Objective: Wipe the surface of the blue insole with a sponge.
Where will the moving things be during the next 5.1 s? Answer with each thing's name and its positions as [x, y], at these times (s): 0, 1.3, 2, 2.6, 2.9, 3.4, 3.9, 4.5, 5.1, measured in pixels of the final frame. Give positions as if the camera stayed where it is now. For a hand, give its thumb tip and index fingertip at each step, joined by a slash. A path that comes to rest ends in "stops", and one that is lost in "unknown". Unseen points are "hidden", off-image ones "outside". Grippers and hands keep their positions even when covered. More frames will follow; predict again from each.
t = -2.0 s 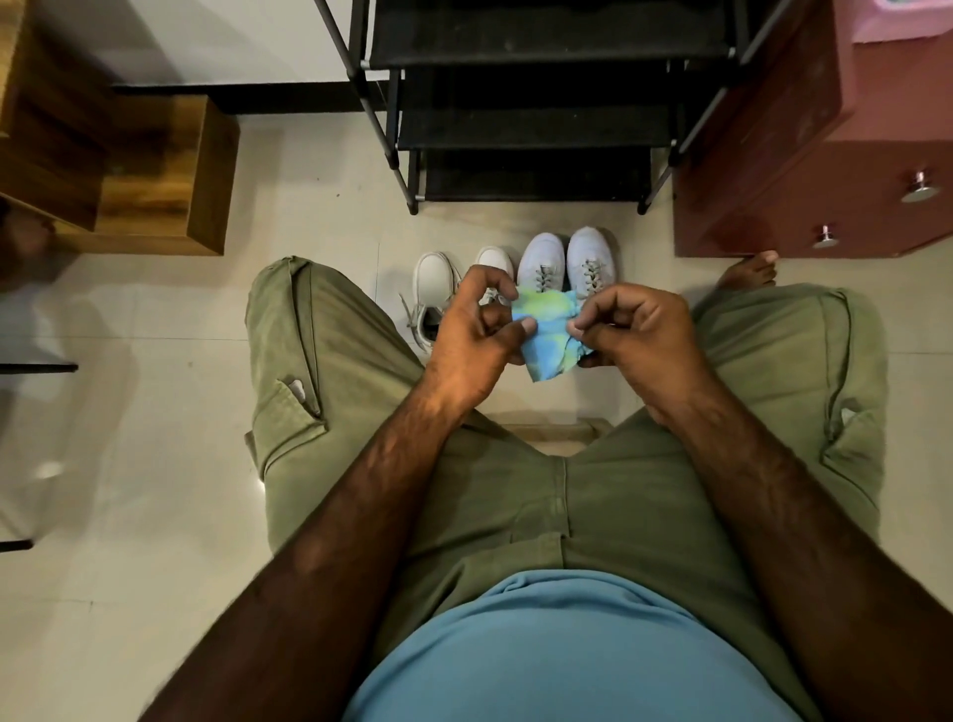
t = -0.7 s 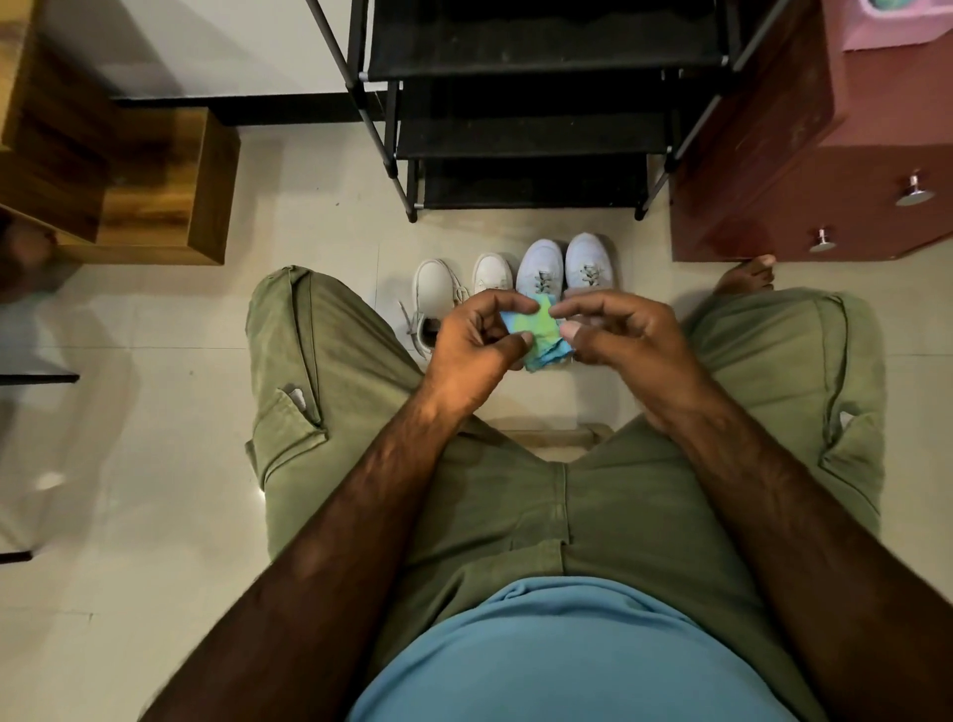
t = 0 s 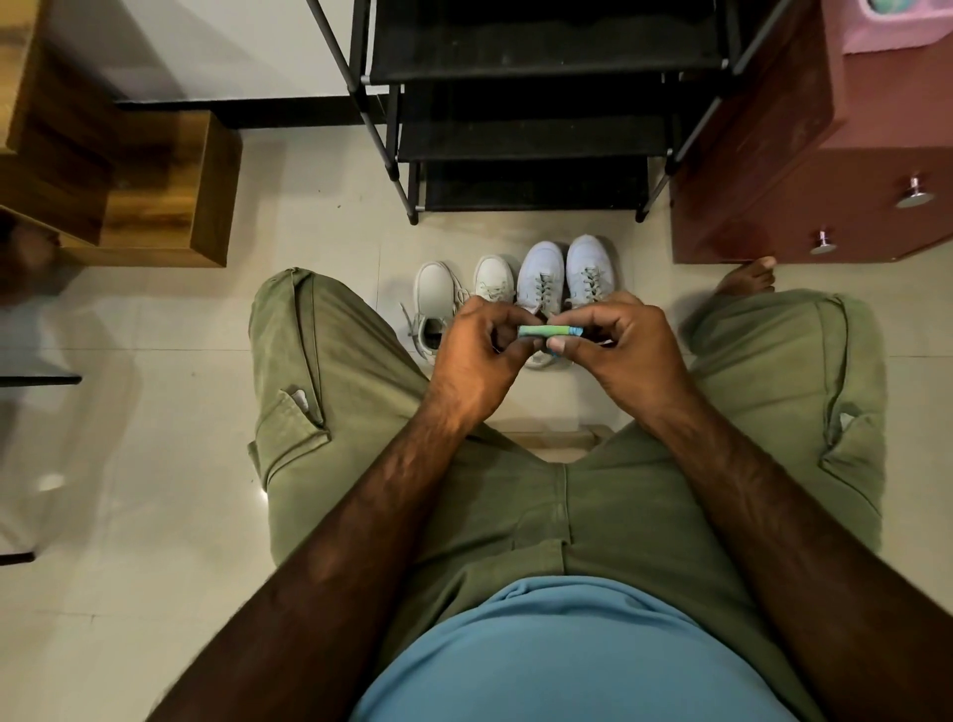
blue-green sponge cloth: [548, 330] [573, 304] [656, 190] [675, 176] [617, 258] [567, 329] [612, 317] [581, 342] [572, 327]
blue insole with chalky marks: hidden outside outside outside [580, 97] [535, 240] [463, 262] [495, 263] [502, 262]
left hand: [536, 337]/[534, 326] [522, 295]/[511, 322] outside [583, 13]/[570, 27] [560, 242]/[531, 263] [547, 334]/[540, 321] [505, 325]/[508, 294] [511, 328]/[520, 296] [514, 325]/[519, 296]
right hand: [552, 341]/[553, 313] [579, 312]/[581, 284] [655, 208]/[659, 183] [668, 180]/[680, 141] [606, 251]/[604, 237] [558, 334]/[551, 322] [610, 321]/[592, 295] [576, 347]/[572, 322] [579, 336]/[570, 320]

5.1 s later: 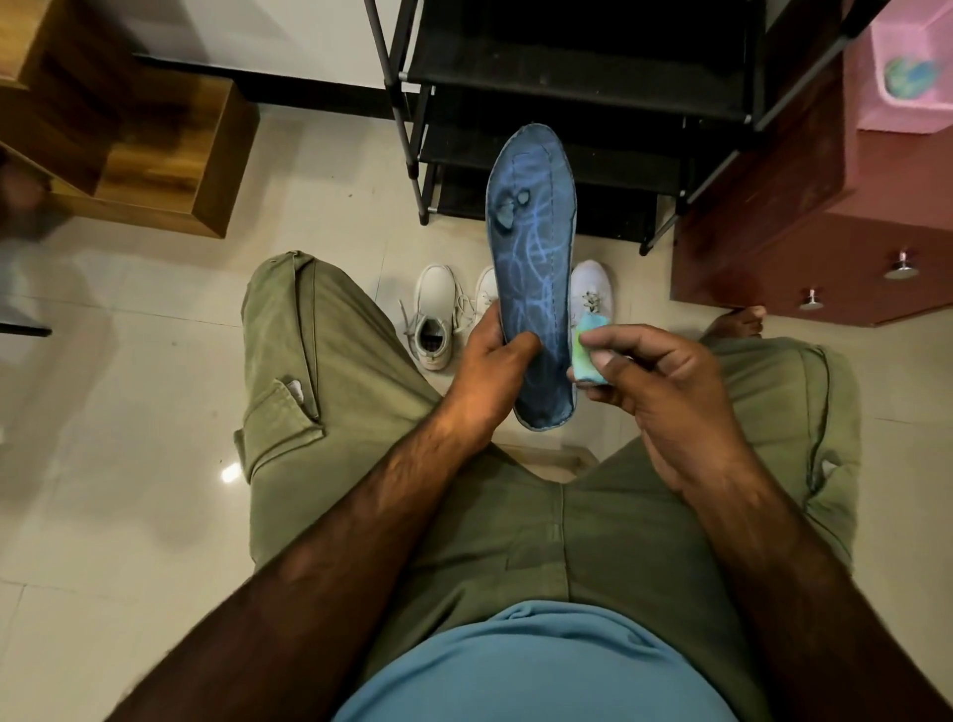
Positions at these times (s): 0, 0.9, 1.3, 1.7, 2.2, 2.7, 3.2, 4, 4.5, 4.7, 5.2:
blue-green sponge cloth: [590, 348] [591, 374] [566, 370] [520, 393] [534, 378] [532, 377] [491, 383] [531, 371] [540, 379] [521, 405] [535, 387]
blue insole with chalky marks: [533, 275] [523, 257] [505, 254] [516, 245] [493, 230] [493, 228] [482, 232] [500, 232] [500, 237] [499, 252] [502, 244]
left hand: [529, 339]/[536, 311] [529, 295]/[542, 302] [508, 290]/[563, 311] [500, 280]/[561, 301] [481, 280]/[554, 303] [483, 284]/[553, 299] [477, 283]/[549, 307] [487, 288]/[557, 300] [491, 288]/[564, 309] [486, 292]/[563, 314] [489, 289]/[556, 310]
right hand: [595, 359]/[590, 341] [587, 390]/[579, 354] [574, 382]/[557, 342] [547, 406]/[524, 383] [565, 396]/[542, 367] [561, 392]/[537, 364] [516, 417]/[493, 380] [555, 384]/[534, 361] [575, 386]/[543, 369] [557, 421]/[524, 409] [568, 395]/[536, 385]

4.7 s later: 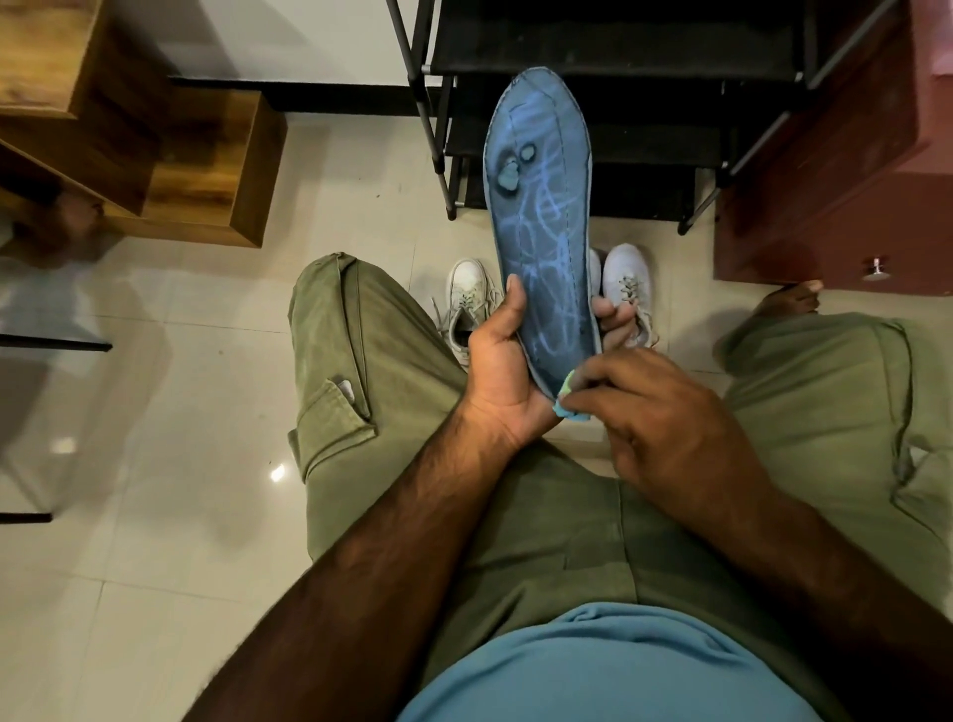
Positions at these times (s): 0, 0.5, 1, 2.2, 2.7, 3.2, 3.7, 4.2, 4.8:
blue-green sponge cloth: [569, 397] [583, 378] [603, 361] [548, 387] [545, 376] [542, 347] [538, 378] [555, 413] [591, 404]
blue insole with chalky marks: [542, 238] [545, 228] [569, 236] [577, 240] [575, 241] [580, 238] [576, 238] [572, 250] [605, 255]
left hand: [526, 282]/[609, 300] [530, 278]/[600, 296] [543, 282]/[608, 295] [539, 268]/[610, 305] [529, 275]/[613, 300] [533, 280]/[614, 302] [529, 283]/[607, 303] [528, 278]/[618, 314] [565, 291]/[626, 317]
right hand: [608, 413]/[572, 401] [619, 384]/[584, 376] [639, 362]/[606, 353] [584, 377]/[543, 366] [575, 368]/[541, 364] [566, 354]/[544, 339] [562, 383]/[536, 370] [576, 410]/[547, 409] [612, 409]/[586, 405]

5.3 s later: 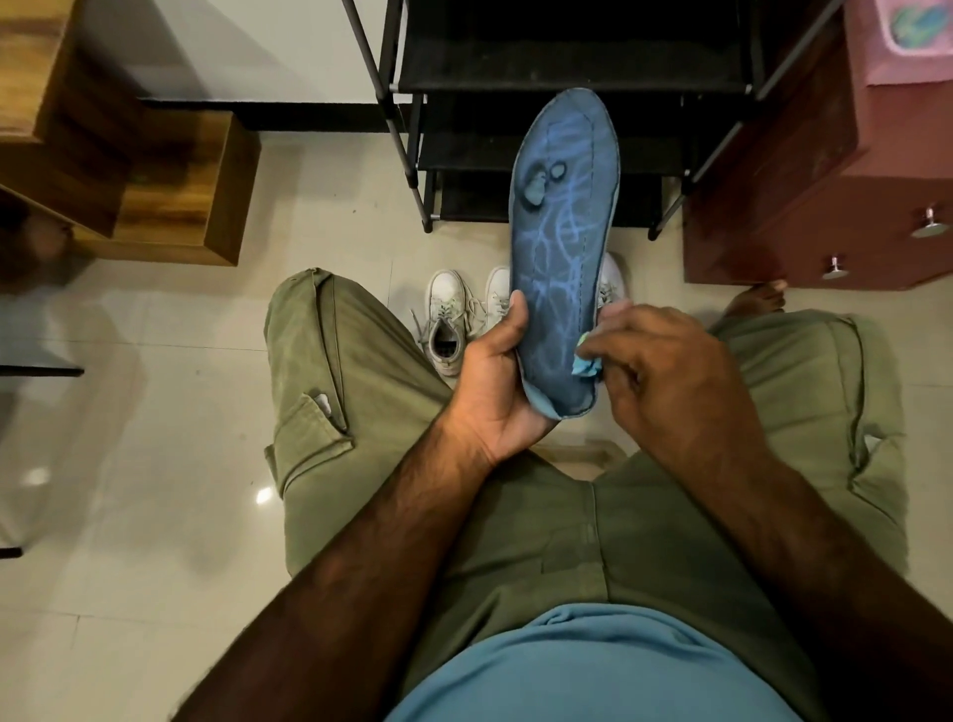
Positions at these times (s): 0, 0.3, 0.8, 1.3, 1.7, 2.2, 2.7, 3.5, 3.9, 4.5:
blue-green sponge cloth: [585, 359] [560, 365] [538, 372] [556, 338] [549, 333] [544, 331] [539, 339] [558, 318] [554, 363] [561, 333]
blue insole with chalky marks: [561, 253] [537, 251] [530, 254] [528, 247] [528, 247] [535, 249] [534, 252] [531, 248] [522, 249] [560, 250]
left hand: [532, 301]/[587, 316] [520, 298]/[591, 308] [521, 298]/[580, 310] [516, 300]/[573, 306] [518, 297]/[575, 305] [520, 297]/[576, 305] [519, 298]/[574, 305] [516, 297]/[572, 302] [513, 295]/[569, 300] [552, 314]/[585, 313]
right hand: [609, 362]/[586, 352] [586, 370]/[564, 349] [558, 379]/[538, 357] [579, 341]/[557, 322] [567, 334]/[550, 315] [564, 331]/[543, 315] [552, 342]/[535, 322] [576, 327]/[556, 312] [573, 374]/[550, 357] [565, 337]/[555, 320]

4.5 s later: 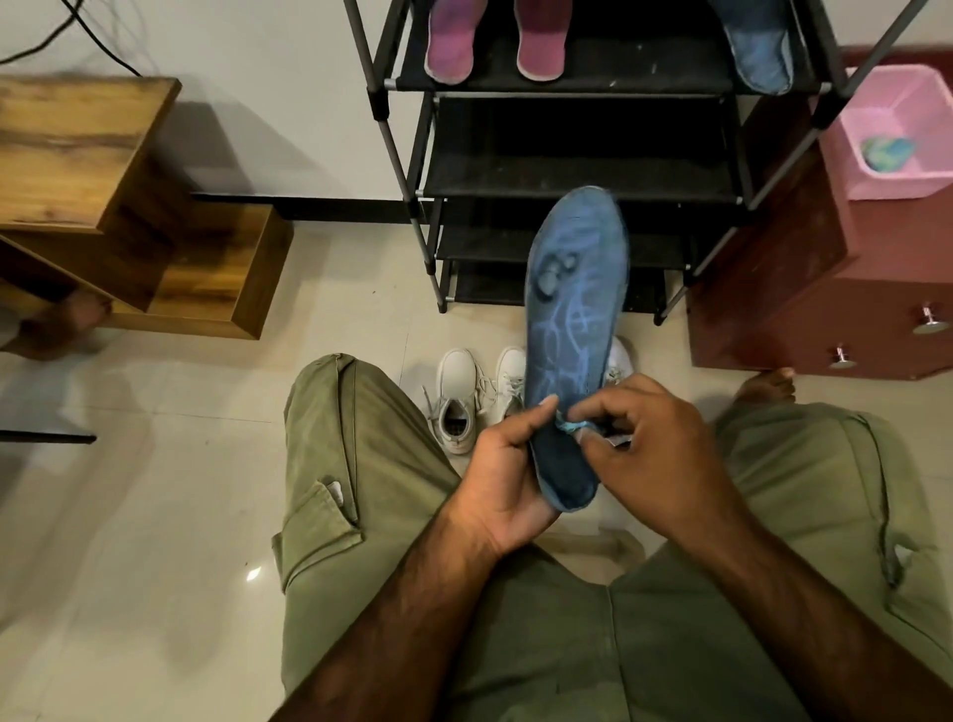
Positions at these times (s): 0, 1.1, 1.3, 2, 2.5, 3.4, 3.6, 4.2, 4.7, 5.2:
blue-green sponge cloth: [575, 427] [553, 405] [579, 388] [598, 367] [619, 361] [568, 382] [558, 391] [591, 370] [567, 406] [570, 396]
blue insole with chalky marks: [572, 345] [617, 372] [604, 387] [629, 397] [622, 397] [618, 392] [619, 393] [622, 394] [617, 392] [614, 391]
left hand: [565, 407]/[597, 405] [531, 378]/[576, 391] [520, 383]/[539, 381] [542, 387]/[563, 385] [538, 386]/[564, 389] [532, 386]/[570, 387] [530, 388]/[570, 387] [537, 384]/[568, 387] [531, 385]/[563, 389] [528, 385]/[567, 389]
right hand: [579, 432]/[568, 414] [556, 407]/[552, 384] [588, 389]/[584, 364] [620, 368]/[602, 350] [644, 357]/[622, 340] [585, 383]/[567, 372] [574, 394]/[557, 385] [613, 367]/[593, 356] [587, 406]/[564, 400] [592, 392]/[567, 380]

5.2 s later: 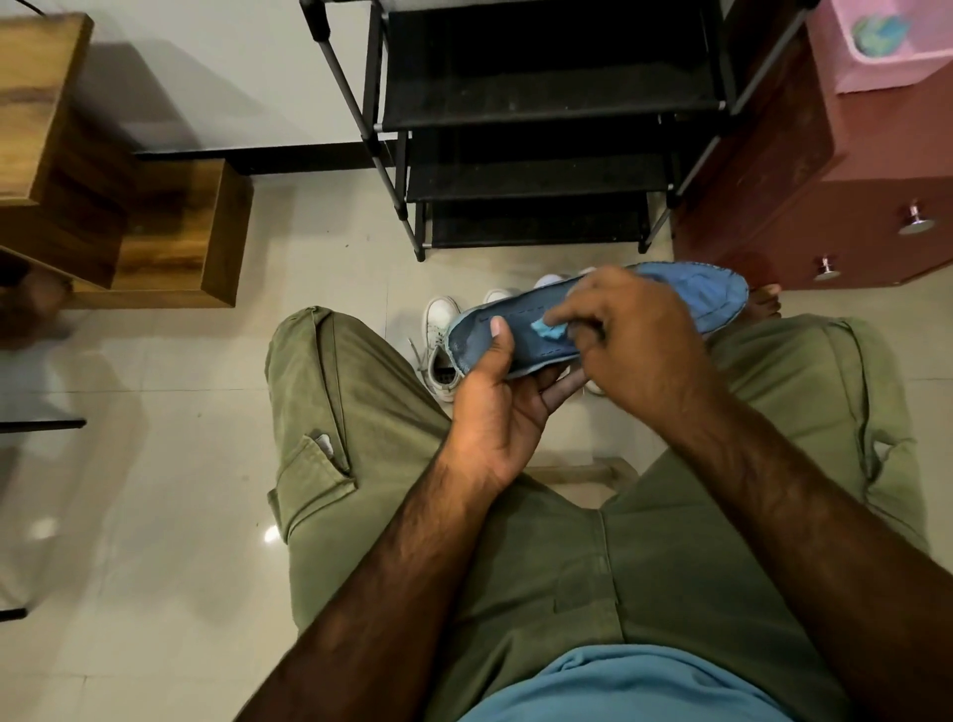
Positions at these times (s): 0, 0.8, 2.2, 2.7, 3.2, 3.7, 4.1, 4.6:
blue-green sponge cloth: [549, 327] [591, 305] [555, 336] [543, 363] [561, 330] [556, 364] [562, 336] [544, 337]
blue insole with chalky marks: [594, 319] [607, 243] [535, 304] [521, 305] [541, 306] [540, 311] [553, 314] [544, 319]
left hand: [506, 320]/[547, 322] [583, 406]/[576, 315] [563, 408]/[566, 325] [562, 414]/[567, 327] [573, 419]/[578, 328] [569, 426]/[581, 335] stops
right hand: [571, 322]/[546, 311] [618, 311]/[594, 290] [582, 339]/[565, 329] [571, 371]/[548, 361] [594, 325]/[570, 321] [586, 371]/[564, 358] [594, 336]/[571, 328] [562, 342]/[545, 342]

